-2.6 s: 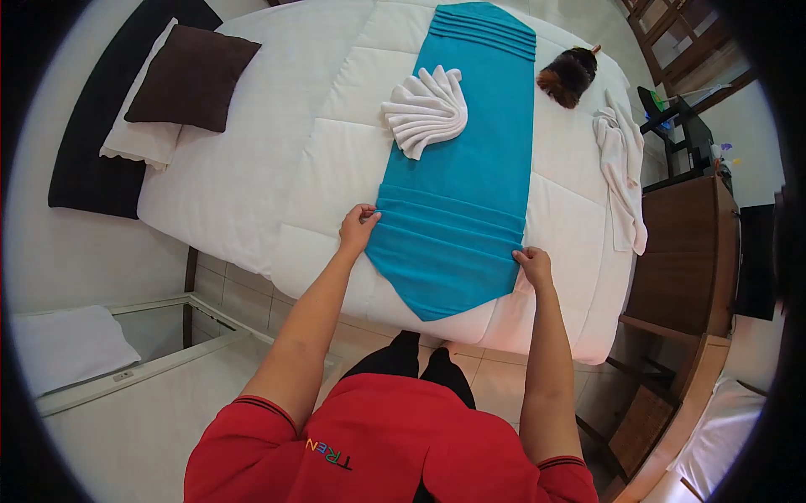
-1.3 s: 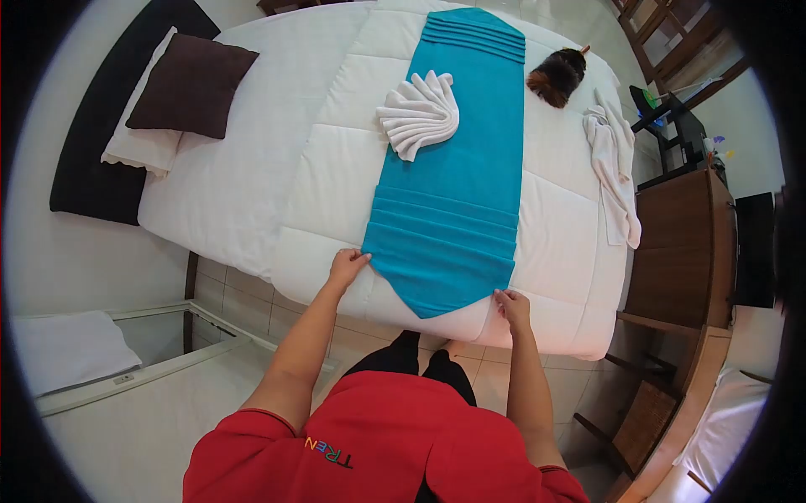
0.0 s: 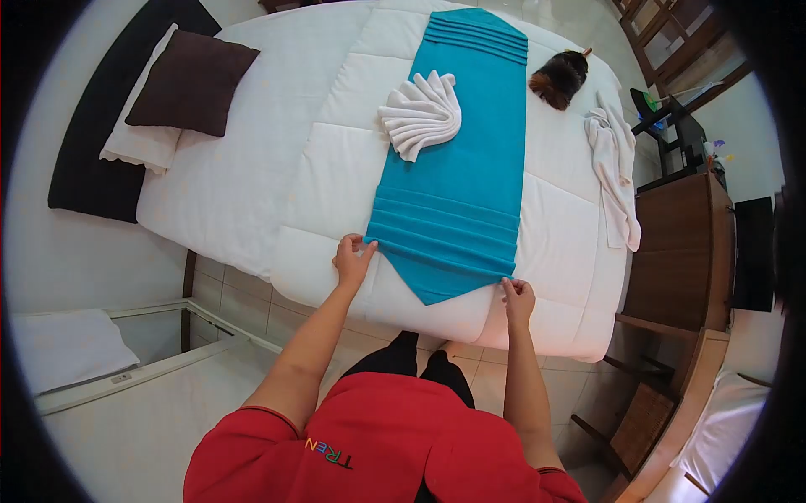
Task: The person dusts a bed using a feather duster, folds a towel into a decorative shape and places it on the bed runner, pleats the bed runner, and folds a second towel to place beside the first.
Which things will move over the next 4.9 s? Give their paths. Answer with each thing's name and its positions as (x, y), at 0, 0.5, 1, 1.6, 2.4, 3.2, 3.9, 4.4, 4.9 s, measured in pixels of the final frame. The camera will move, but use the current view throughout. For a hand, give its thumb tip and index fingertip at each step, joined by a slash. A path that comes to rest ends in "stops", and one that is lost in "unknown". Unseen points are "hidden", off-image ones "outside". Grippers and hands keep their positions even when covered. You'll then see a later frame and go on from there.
left hand: (375, 244)/(358, 239) (380, 249)/(366, 235) (370, 276)/(355, 261) (369, 267)/(356, 256) (369, 258)/(367, 262) (368, 239)/(367, 242) (374, 221)/(370, 220) (368, 260)/(367, 257) (365, 240)/(365, 245)
right hand: (505, 278)/(510, 283) (490, 280)/(490, 287) (487, 315)/(491, 316) (496, 289)/(504, 293) (500, 282)/(505, 291) (510, 264)/(510, 266) (511, 253)/(512, 255) (497, 293)/(498, 298) (507, 279)/(505, 283)

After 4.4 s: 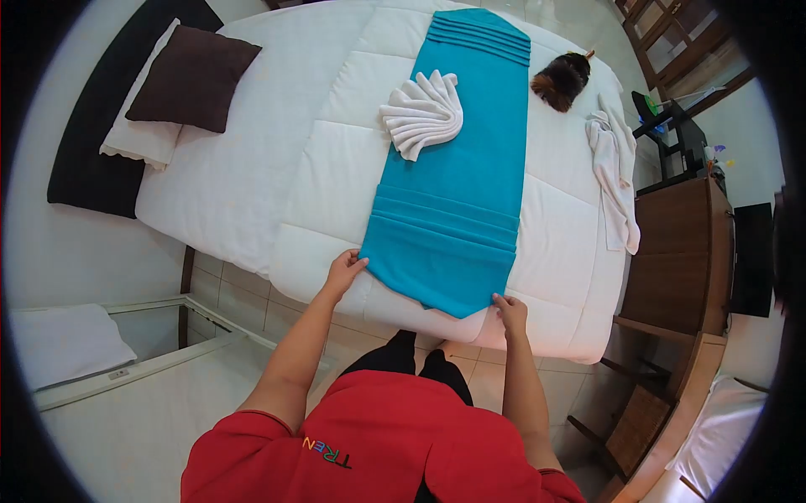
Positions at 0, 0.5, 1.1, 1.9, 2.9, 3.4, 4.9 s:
teal bed runner: (458, 161) (459, 159) (460, 159) (459, 157) (466, 132) stops
left hand: (367, 259)/(366, 256) (364, 239)/(364, 244) (369, 233)/(366, 237) (368, 235)/(363, 237) (398, 216)/(401, 196) (348, 209)/(343, 193) (587, 324)/(559, 291)
right hand: (496, 293)/(497, 299) (506, 280)/(504, 284) (506, 268)/(506, 270) (504, 267)/(506, 270) (478, 236)/(495, 216) (540, 265)/(558, 257) (657, 320)/(657, 307)

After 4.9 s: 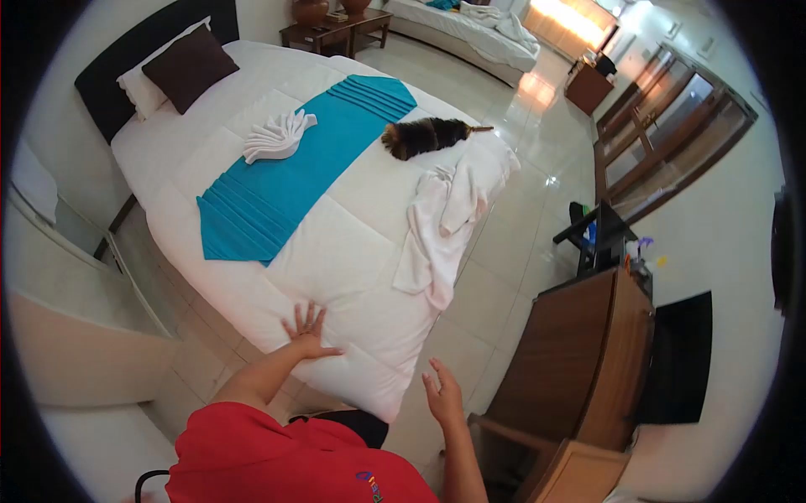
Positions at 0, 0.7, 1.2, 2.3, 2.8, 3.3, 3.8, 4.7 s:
large white towel: (438, 226) (438, 226) (442, 230) (385, 291) (354, 258) (366, 311) (425, 285) (375, 293)
left hand: (343, 355)/(320, 307) (415, 306)/(379, 283) (469, 229)/(456, 212) (324, 360)/(311, 353) (258, 362)/(243, 359) (400, 255)/(391, 255) (439, 300)/(434, 304) (435, 292)/(430, 294)
right hand: (426, 375)/(433, 361) (456, 276)/(456, 263) (465, 223)/(466, 199) (414, 201)/(415, 198) (422, 140)/(419, 147) (415, 221)/(396, 207) (442, 198)/(429, 203) (383, 189)/(377, 196)

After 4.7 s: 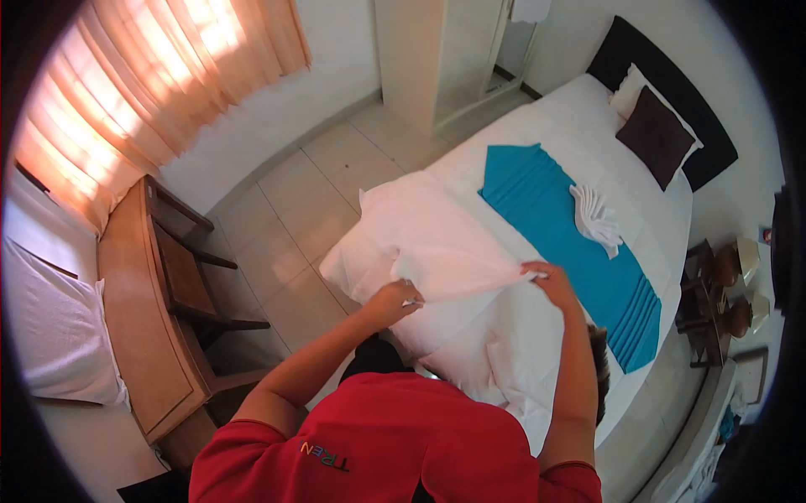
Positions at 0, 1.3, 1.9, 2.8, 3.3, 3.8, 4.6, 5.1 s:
large white towel: (435, 258) (471, 263) (436, 263) (437, 246) (410, 97) (439, 244) (426, 237) (434, 233)
left hand: (419, 307)/(418, 303) (380, 217)/(377, 224) (391, 245)/(397, 227) (374, 209)/(375, 209) (315, 84)/(321, 77) (394, 306)/(396, 297) (385, 285)/(377, 283) (385, 284)/(382, 286)
right hand: (532, 282)/(525, 273) (582, 277)/(581, 284) (537, 272)/(538, 269) (522, 230)/(523, 225) (550, 79)/(548, 74) (527, 289)/(525, 286) (499, 256)/(500, 257) (511, 251)/(508, 252)

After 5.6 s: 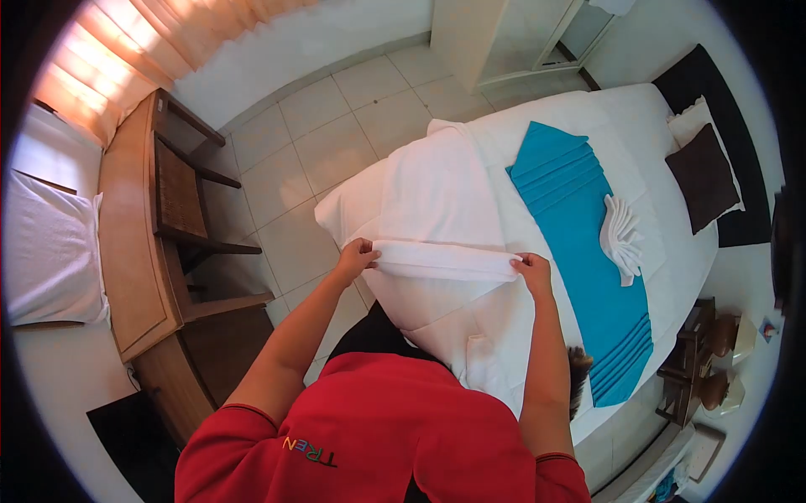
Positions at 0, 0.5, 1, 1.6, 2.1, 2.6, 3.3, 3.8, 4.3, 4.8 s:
large white towel: (441, 209) (454, 191) (444, 177) (443, 223) (438, 219) (442, 218) (443, 220) (439, 220) (439, 217) (436, 204)
left hand: (379, 253)/(376, 251) (365, 155)/(369, 153) (361, 218)/(365, 210) (374, 296)/(378, 294) (378, 277)/(380, 280) (381, 291)/(380, 292) (384, 295)/(381, 291) (388, 297)/(385, 273) (388, 292)/(390, 273) (380, 264)/(375, 258)
right hand: (512, 263)/(515, 257) (555, 172)/(556, 166) (560, 211)/(558, 203) (525, 301)/(523, 294) (516, 273)/(515, 268) (517, 283)/(517, 276) (510, 283)/(513, 274) (507, 283)/(514, 266) (513, 283)/(515, 268) (517, 259)/(519, 248)

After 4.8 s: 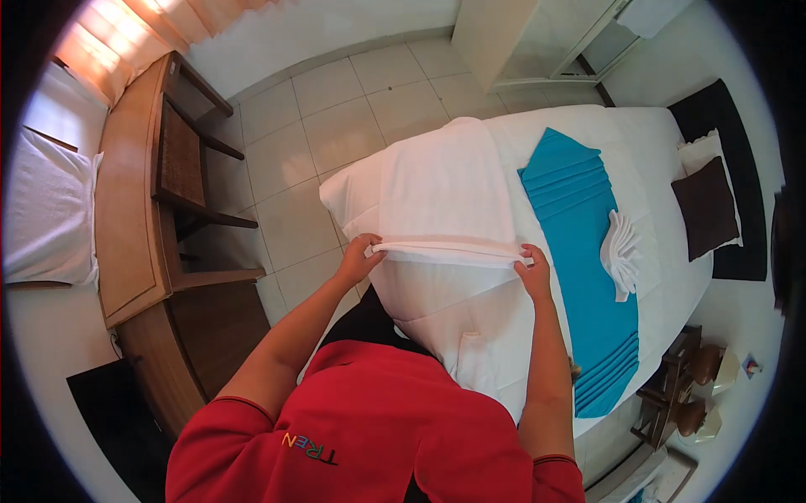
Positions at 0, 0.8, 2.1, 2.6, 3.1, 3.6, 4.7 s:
large white towel: (446, 196) (443, 190) (446, 187) (455, 220) (455, 230) (457, 228) (453, 214)
left hand: (382, 250)/(378, 244) (383, 233)/(381, 228) (384, 234)/(388, 219) (395, 295)/(400, 280) (398, 295)/(396, 286) (396, 295)/(393, 287) (389, 264)/(388, 254)
right hand: (520, 261)/(523, 250) (512, 233)/(515, 228) (507, 236)/(513, 232) (521, 304)/(529, 285) (518, 298)/(519, 294) (517, 301)/(520, 296) (527, 282)/(532, 274)

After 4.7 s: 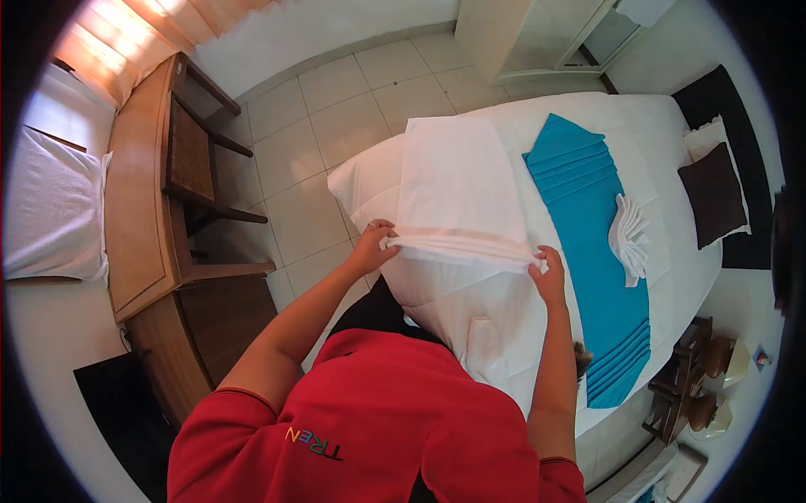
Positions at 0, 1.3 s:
large white towel: (458, 196) (462, 174)
left hand: (396, 247)/(395, 237) (397, 187)/(394, 183)
right hand: (534, 263)/(539, 255) (538, 204)/(540, 198)

